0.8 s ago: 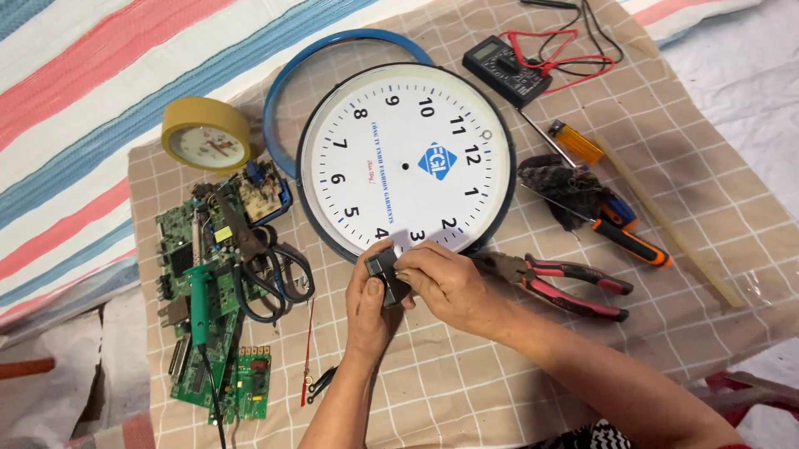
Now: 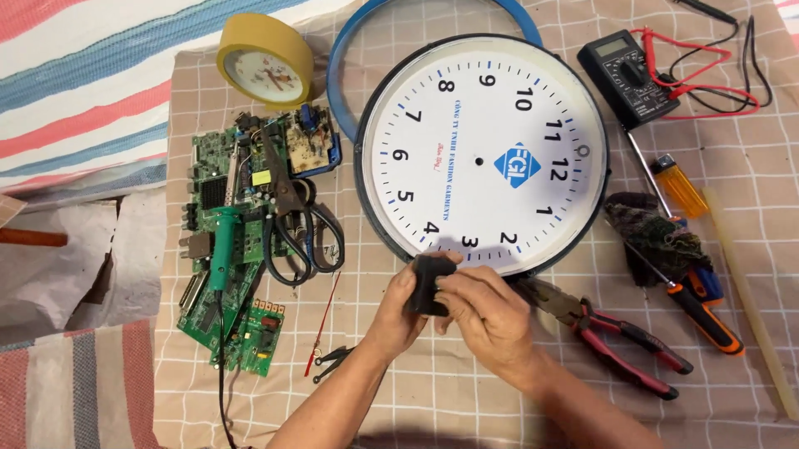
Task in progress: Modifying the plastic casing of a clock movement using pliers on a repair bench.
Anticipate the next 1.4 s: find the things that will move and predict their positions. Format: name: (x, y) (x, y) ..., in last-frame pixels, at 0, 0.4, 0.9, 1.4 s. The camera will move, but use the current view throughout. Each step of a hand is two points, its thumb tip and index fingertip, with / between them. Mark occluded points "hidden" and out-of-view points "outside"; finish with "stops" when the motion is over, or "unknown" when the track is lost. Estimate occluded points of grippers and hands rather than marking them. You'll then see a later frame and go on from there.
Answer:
black square clock movement: (431, 284) (408, 274) (417, 280) (425, 288)
left hand: (412, 274)/(454, 260) (384, 245)/(435, 255) (391, 252)/(445, 265) (406, 262)/(444, 265)
right hand: (443, 301)/(442, 284) (442, 262)/(435, 263) (413, 309)/(441, 256) (418, 304)/(442, 268)

